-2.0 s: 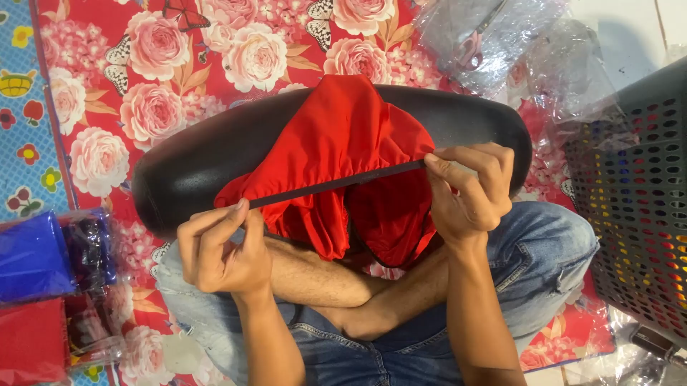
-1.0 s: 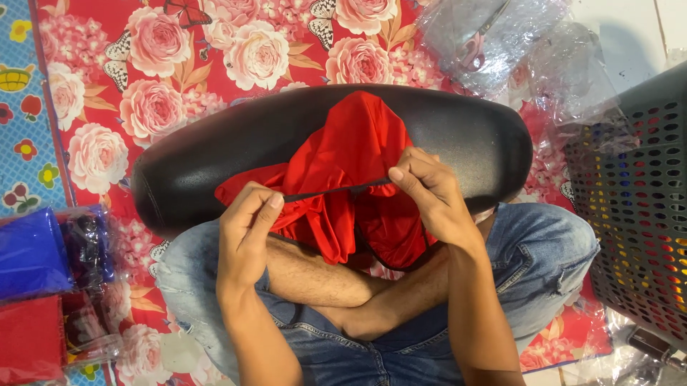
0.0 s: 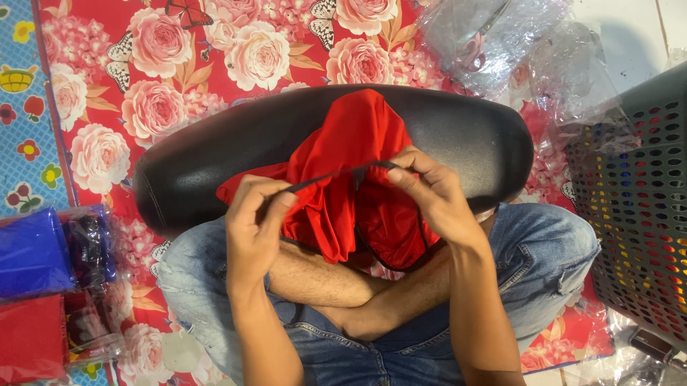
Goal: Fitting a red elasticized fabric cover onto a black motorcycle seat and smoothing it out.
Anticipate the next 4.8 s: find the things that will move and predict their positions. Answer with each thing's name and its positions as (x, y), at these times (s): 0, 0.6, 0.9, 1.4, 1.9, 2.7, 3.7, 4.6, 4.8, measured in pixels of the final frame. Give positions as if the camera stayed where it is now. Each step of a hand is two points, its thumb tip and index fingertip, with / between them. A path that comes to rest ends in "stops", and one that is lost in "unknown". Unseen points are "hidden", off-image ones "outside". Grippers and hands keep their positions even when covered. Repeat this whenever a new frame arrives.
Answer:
red elasticized seat cover: (343, 175) (343, 166) (342, 165) (334, 162) (334, 162) (333, 169) (333, 168) (332, 158) (331, 158)
left hand: (294, 191)/(296, 196) (352, 205)/(320, 177) (323, 184)/(331, 189) (265, 185)/(280, 197) (276, 181)/(281, 194) (293, 185)/(294, 209) (322, 207)/(316, 202) (353, 186)/(353, 180) (348, 181)/(363, 187)
right hand: (387, 171)/(384, 182) (381, 175)/(388, 185) (373, 173)/(375, 190) (421, 149)/(422, 164) (447, 137)/(446, 147) (399, 170)/(398, 187) (400, 172)/(397, 183) (377, 181)/(384, 190) (370, 189)/(370, 202)

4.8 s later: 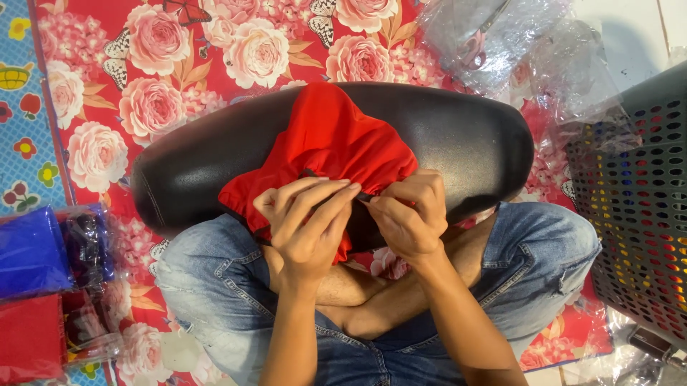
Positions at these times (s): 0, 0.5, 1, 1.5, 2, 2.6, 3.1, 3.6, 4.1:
left hand: (347, 179)/(363, 185) (292, 182)/(301, 190) (264, 185)/(272, 192) (316, 186)/(317, 180) (295, 184)/(307, 204) (301, 182)/(315, 182) (355, 192)/(361, 200) (296, 186)/(304, 197) (297, 181)/(299, 186)
right hand: (370, 187)/(370, 200) (395, 159)/(400, 174) (429, 147)/(435, 156) (406, 155)/(407, 159) (399, 165)/(392, 191) (399, 159)/(399, 155) (370, 195)/(369, 204) (389, 168)/(393, 179) (391, 164)/(395, 165)

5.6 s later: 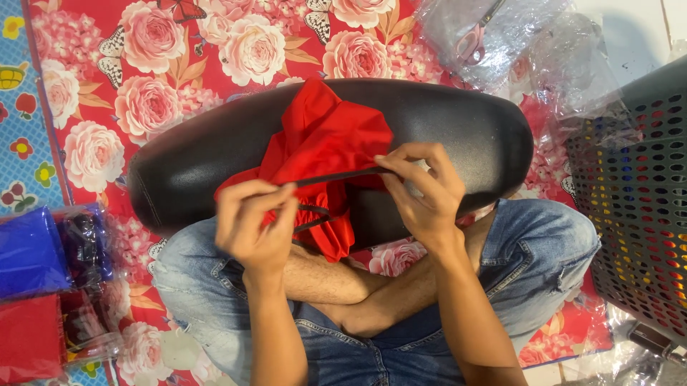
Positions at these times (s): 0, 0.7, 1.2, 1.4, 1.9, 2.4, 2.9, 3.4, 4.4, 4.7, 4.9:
red elasticized seat cover: (322, 159) (325, 165) (334, 169) (335, 170) (334, 172) (335, 172) (335, 175) (336, 172) (334, 167) stops
left hand: (287, 179)/(292, 185) (284, 198)/(289, 210) (257, 194)/(264, 207) (248, 189)/(252, 204) (298, 195)/(298, 190) (267, 178)/(274, 198) (250, 179)/(258, 199) (296, 186)/(300, 182) (317, 190)/(328, 199) (293, 191)/(297, 205) (273, 190)/(280, 205)
right hand: (382, 165)/(378, 156) (389, 173)/(389, 179) (411, 158)/(415, 169) (444, 146)/(438, 155) (388, 170)/(389, 163) (407, 156)/(405, 169) (418, 151)/(416, 164) (375, 169)/(373, 164) (369, 188)/(372, 197) (379, 173)/(380, 184) (386, 169)/(391, 178)

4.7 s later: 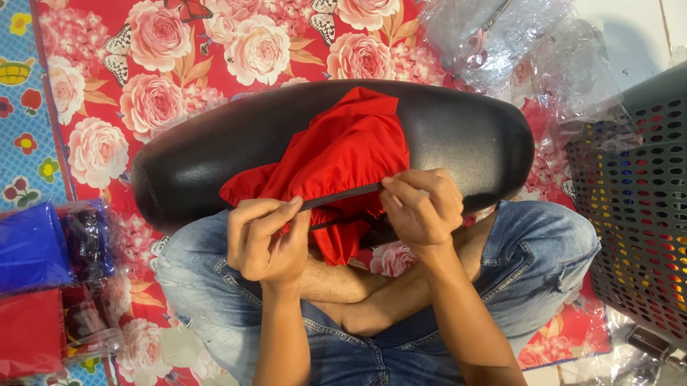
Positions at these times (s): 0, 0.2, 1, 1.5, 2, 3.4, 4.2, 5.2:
left hand: (298, 187)/(302, 201) (278, 187)/(285, 201) (246, 187)/(252, 202) (290, 184)/(289, 190) (278, 183)/(285, 205) (344, 186)/(349, 197) (259, 182)/(263, 191) (268, 176)/(278, 189)
right hand: (383, 171)/(385, 182) (391, 167)/(396, 175) (411, 155)/(416, 160) (397, 161)/(399, 163) (393, 160)/(389, 187) (367, 188)/(366, 199) (427, 147)/(428, 152) (423, 150)/(417, 171)

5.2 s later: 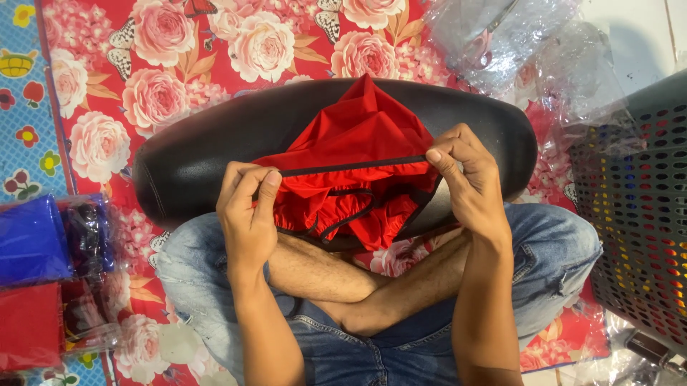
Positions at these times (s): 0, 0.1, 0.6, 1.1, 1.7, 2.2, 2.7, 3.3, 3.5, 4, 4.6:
red elasticized seat cover: (350, 167) (350, 167) (346, 164) (338, 160) (338, 155) (344, 156) (347, 158) (346, 163) stops
left hand: (276, 170)/(286, 184) (287, 173)/(292, 183) (266, 179)/(288, 184) (316, 176)/(326, 192) (264, 182)/(274, 190) (242, 188)/(252, 201) (296, 179)/(296, 177) (265, 174)/(281, 192) (267, 177)/(283, 193) (278, 177)/(292, 190) (293, 180)/(305, 193)
right hand: (432, 148)/(425, 169) (423, 153)/(420, 168) (401, 159)/(400, 170) (367, 181)/(371, 186) (413, 163)/(409, 171) (434, 155)/(431, 164) (386, 185)/(394, 183) (421, 165)/(419, 191) (419, 165)/(416, 190) (400, 190)/(387, 178) (398, 179)/(398, 205)

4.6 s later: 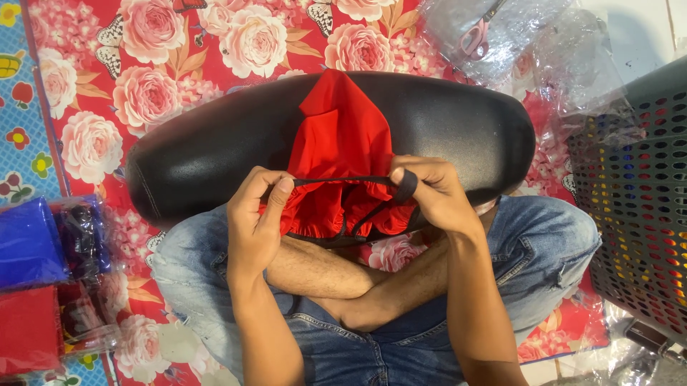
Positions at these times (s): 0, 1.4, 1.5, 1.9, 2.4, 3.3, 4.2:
red elasticized seat cover: (343, 159) (417, 207) (419, 208) (322, 271) (292, 334) outside outside
left hand: (286, 176)/(299, 189) (189, 239)/(166, 240) (175, 240)/(150, 248) outside outside outside unknown
right hand: (392, 173)/(393, 200) (601, 185)/(629, 186) (611, 189)/(637, 190) (594, 179)/(618, 179) (675, 229)/(681, 233) outside outside

